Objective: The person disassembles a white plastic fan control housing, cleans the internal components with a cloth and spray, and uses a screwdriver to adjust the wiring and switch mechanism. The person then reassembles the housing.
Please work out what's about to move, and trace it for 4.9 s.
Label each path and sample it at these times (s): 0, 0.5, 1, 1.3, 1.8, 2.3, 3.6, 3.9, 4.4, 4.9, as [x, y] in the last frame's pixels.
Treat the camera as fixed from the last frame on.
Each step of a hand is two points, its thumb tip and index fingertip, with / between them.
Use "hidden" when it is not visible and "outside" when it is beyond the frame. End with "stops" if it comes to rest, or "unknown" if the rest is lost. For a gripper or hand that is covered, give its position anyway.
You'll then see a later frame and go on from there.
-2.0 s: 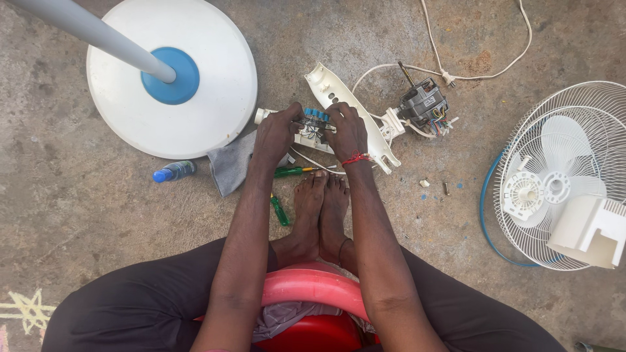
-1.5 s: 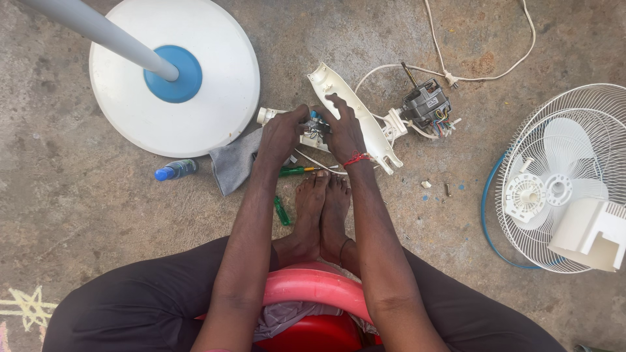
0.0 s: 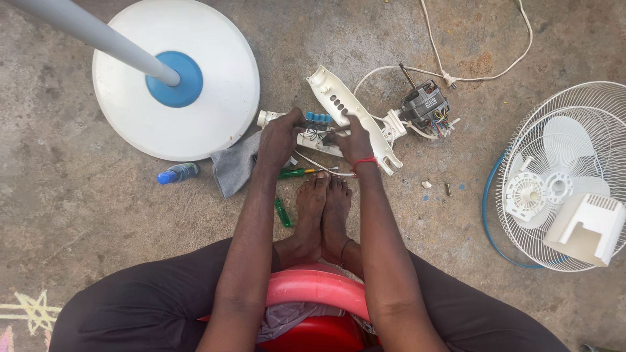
left hand: [302, 127]/[299, 122] [312, 138]/[302, 129] [306, 123]/[302, 130] [311, 124]/[301, 131] [313, 123]/[301, 127] [311, 122]/[303, 126] [311, 131]/[310, 124] [308, 133]/[308, 127] stops
right hand: [329, 136]/[343, 115] [332, 119]/[327, 123] [330, 121]/[325, 123] [325, 122]/[326, 117] [321, 124]/[325, 117] [329, 126]/[324, 116] [335, 117]/[328, 116] [327, 120]/[331, 113] [332, 119]/[328, 113] [320, 123]/[333, 114]

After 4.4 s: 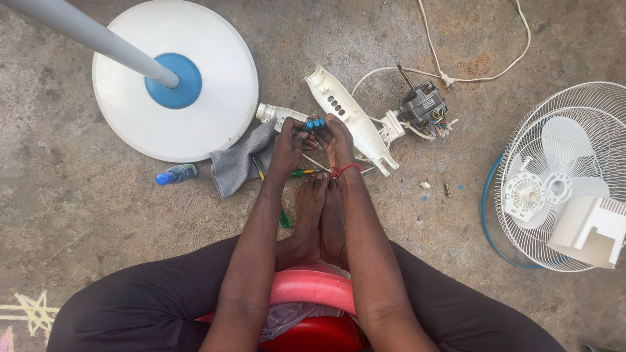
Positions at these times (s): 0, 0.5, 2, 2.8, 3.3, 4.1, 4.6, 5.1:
right hand: [331, 120]/[328, 114] [319, 124]/[332, 115] [320, 123]/[331, 115] [331, 120]/[326, 115] [325, 124]/[324, 115] [326, 121]/[333, 115] [331, 119]/[330, 113] [311, 124]/[337, 115]

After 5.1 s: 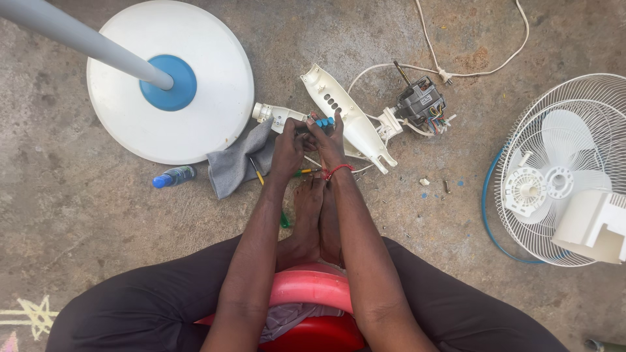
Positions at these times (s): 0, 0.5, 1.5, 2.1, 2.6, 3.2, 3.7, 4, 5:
switch assembly with blue push buttons: [319, 124] [319, 124] [317, 125] [319, 124] [318, 123] [313, 119] [309, 115] [310, 119] [310, 122]
left hand: [301, 134]/[305, 127] [302, 133]/[305, 125] [305, 132]/[305, 126] [303, 133]/[305, 126] [303, 131]/[305, 124] [301, 130]/[301, 123] [294, 119]/[297, 119] stops
right hand: [311, 124]/[338, 115] [319, 124]/[336, 112] [331, 120]/[330, 112] [317, 124]/[333, 116] [323, 123]/[333, 113] [322, 117]/[328, 109] [316, 124]/[324, 102] [317, 135]/[320, 111] [309, 147]/[306, 111]

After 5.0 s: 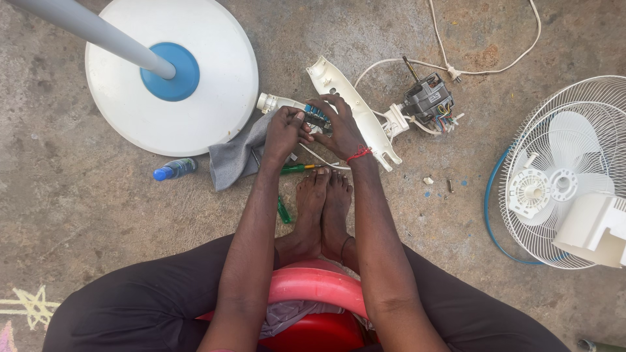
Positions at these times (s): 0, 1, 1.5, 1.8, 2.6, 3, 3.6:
left hand: [300, 114]/[303, 114] [298, 113]/[301, 115] [303, 115]/[306, 114] [310, 120]/[307, 113] stops
right hand: [314, 141]/[311, 104] [314, 138]/[323, 108] [323, 118]/[328, 117] [320, 121]/[324, 119] [316, 123]/[323, 121] [318, 122]/[320, 116] [322, 125]/[325, 121]

